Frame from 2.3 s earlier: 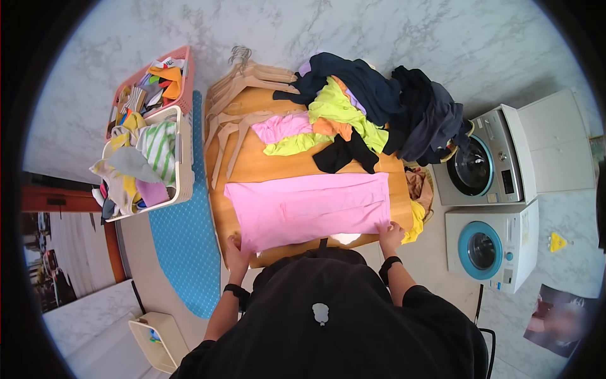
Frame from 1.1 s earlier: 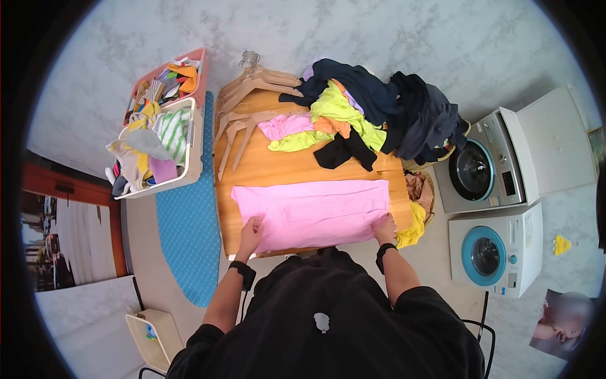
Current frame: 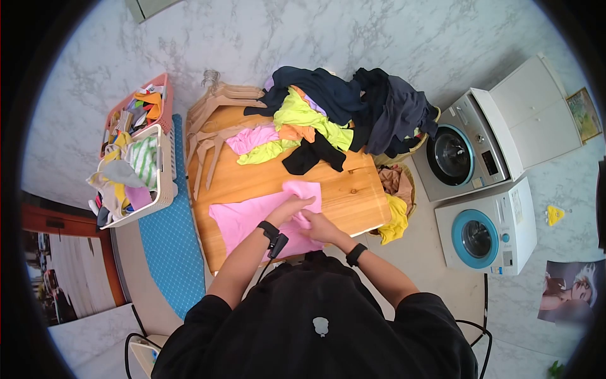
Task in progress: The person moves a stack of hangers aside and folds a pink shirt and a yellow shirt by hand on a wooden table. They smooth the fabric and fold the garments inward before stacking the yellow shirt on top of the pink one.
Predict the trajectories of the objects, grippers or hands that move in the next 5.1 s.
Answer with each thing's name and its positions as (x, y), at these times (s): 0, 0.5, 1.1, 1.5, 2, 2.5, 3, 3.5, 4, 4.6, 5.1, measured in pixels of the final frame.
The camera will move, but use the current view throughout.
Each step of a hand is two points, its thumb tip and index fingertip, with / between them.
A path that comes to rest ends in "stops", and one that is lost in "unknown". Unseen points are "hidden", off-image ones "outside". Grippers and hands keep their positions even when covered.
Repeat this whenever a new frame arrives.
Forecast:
pink printed T-shirt: (265, 222) (250, 226) (244, 234) (248, 236) (271, 237) (270, 228) (213, 176) (245, 236) (233, 232) (229, 230) (227, 222)
left hand: (312, 198)/(306, 196) (233, 212)/(229, 212) (232, 242)/(207, 235) (224, 244)/(210, 236) (277, 208)/(268, 190) (263, 194)/(262, 195) (190, 189)/(205, 207) (248, 258)/(240, 240) (246, 252)/(238, 222) (245, 257)/(235, 223) (259, 230)/(240, 202)
right hand: (301, 232)/(299, 214) (244, 260)/(231, 242) (283, 238)/(286, 224) (287, 237)/(291, 229) (311, 246)/(311, 238) (317, 212)/(312, 212) (272, 192)/(277, 185) (285, 249)/(275, 239) (271, 251)/(256, 245) (268, 250)/(253, 245) (300, 149)/(305, 132)

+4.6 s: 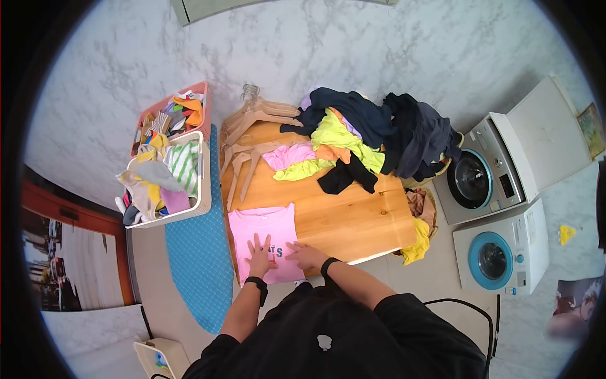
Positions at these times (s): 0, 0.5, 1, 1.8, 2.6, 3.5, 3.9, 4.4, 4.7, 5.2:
pink printed T-shirt: (266, 243) (264, 237) (263, 235) (242, 217) stops
neon yellow T-shirt: (341, 136) (341, 136) (339, 125) (319, 187) (332, 203) (315, 158) (320, 200) (314, 229) stops
left hand: (276, 270)/(270, 236) (292, 245)/(276, 216) (292, 237)/(271, 211) (300, 165)/(310, 158) (272, 208)/(276, 205) (243, 147)/(246, 125) (258, 223)/(266, 207) (266, 276)/(266, 265) (268, 286)/(270, 274) (257, 267)/(261, 262)
right hand: (301, 264)/(286, 259) (337, 169)/(343, 154) (337, 125)/(338, 119) (330, 198)/(338, 167) (393, 179)/(391, 177) (395, 163)/(395, 147) (386, 227)/(389, 210) (379, 260)/(380, 254) (377, 262)/(378, 255) (384, 256)/(387, 251)

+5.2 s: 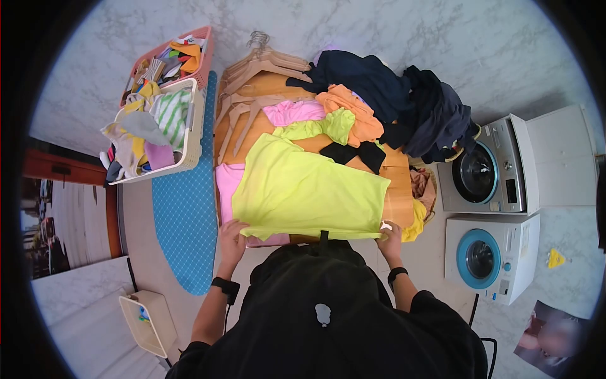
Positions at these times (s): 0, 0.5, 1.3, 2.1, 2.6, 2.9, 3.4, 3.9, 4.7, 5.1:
neon yellow T-shirt: (308, 192) (310, 186) (311, 203) (317, 203) (315, 206) (319, 205) (314, 188) (314, 194) (310, 190) (305, 191)
left hand: (242, 232)/(247, 226) (248, 189)/(232, 177) (239, 232)/(229, 223) (275, 177)/(271, 169) (271, 158)/(262, 149) (275, 157)/(269, 149) (262, 136)/(255, 130) (260, 216)/(245, 196) (247, 206)/(249, 198) (238, 207)/(231, 208)
right hand: (378, 236)/(382, 231) (380, 212)/(395, 206) (383, 231)/(390, 228) (371, 194)/(374, 189) (380, 194)/(389, 183) (376, 192)/(381, 186) (380, 177)/(395, 166) (382, 223)/(388, 222) (285, 222)/(277, 216) (310, 199)/(313, 183)

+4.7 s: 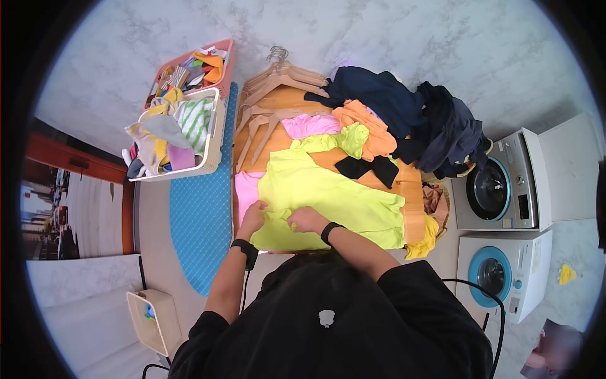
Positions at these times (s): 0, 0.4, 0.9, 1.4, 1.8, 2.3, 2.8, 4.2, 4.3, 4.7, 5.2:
neon yellow T-shirt: (324, 201) (319, 202) (325, 206) (323, 219) (326, 219) (332, 209) (332, 212) (333, 199) (333, 202) (330, 215) (329, 216)
left hand: (262, 213)/(264, 205) (253, 214)/(246, 214) (255, 238)/(250, 234) (251, 253)/(248, 247) (273, 181)/(265, 170) (267, 155)/(259, 156) (309, 205)/(308, 183) (273, 150)/(275, 152) (269, 161)/(271, 160) (275, 226)/(271, 228) (273, 224)/(264, 213)
right hand: (298, 231)/(290, 224) (323, 209)/(326, 194) (388, 242)/(397, 240) (397, 245)/(402, 244) (393, 201)/(402, 200) (397, 205)/(398, 204) (393, 199)/(397, 205) (402, 186)/(406, 173) (407, 194)/(410, 177) (408, 214)/(410, 209) (398, 203)/(401, 207)

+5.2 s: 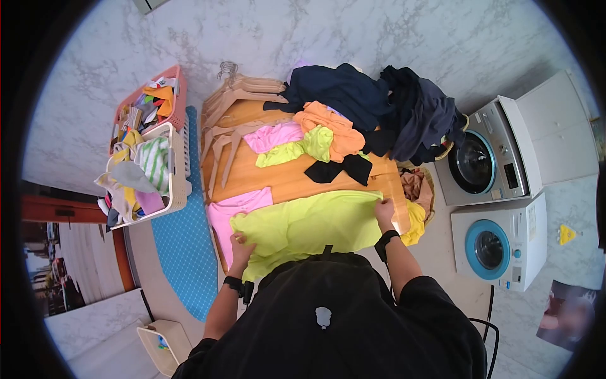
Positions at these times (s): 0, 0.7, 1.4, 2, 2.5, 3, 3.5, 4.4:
neon yellow T-shirt: (308, 226) (309, 227) (308, 227) (307, 231) (306, 231) (301, 211) (303, 217) (307, 225)
left hand: (254, 243)/(243, 234) (244, 240)/(234, 233) (240, 213)/(238, 210) (253, 245)/(244, 241) (240, 235)/(238, 238) (240, 212)/(232, 212) (243, 256)/(240, 250) (281, 242)/(282, 233)
right hand: (376, 199)/(381, 202) (394, 233)/(402, 229) (384, 231)/(390, 228) (376, 239)/(384, 233) (380, 222)/(384, 219) (372, 203)/(383, 202) (387, 215)/(390, 214) (379, 239)/(388, 239)

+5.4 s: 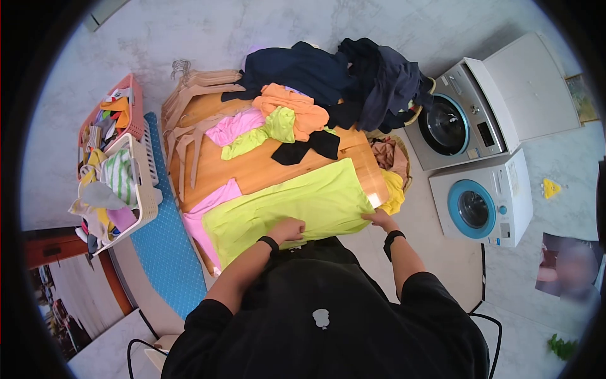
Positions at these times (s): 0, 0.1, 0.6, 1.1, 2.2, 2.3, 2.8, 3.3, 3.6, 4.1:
left hand: (301, 237)/(303, 230) (303, 234)/(301, 231) (303, 224)/(301, 225) (302, 223)/(299, 222) (207, 227)/(208, 226) (219, 237)/(219, 237) (221, 232)/(213, 233) (207, 214)/(205, 220) (231, 234)/(210, 232) (230, 243)/(211, 230)
right hand: (361, 216)/(366, 212) (363, 217)/(368, 213) (370, 209)/(368, 208) (372, 198)/(378, 194) (345, 157)/(340, 157) (350, 166)/(346, 166) (353, 186)/(363, 179) (353, 177)/(355, 172) (355, 191)/(369, 180) (348, 195)/(355, 176)

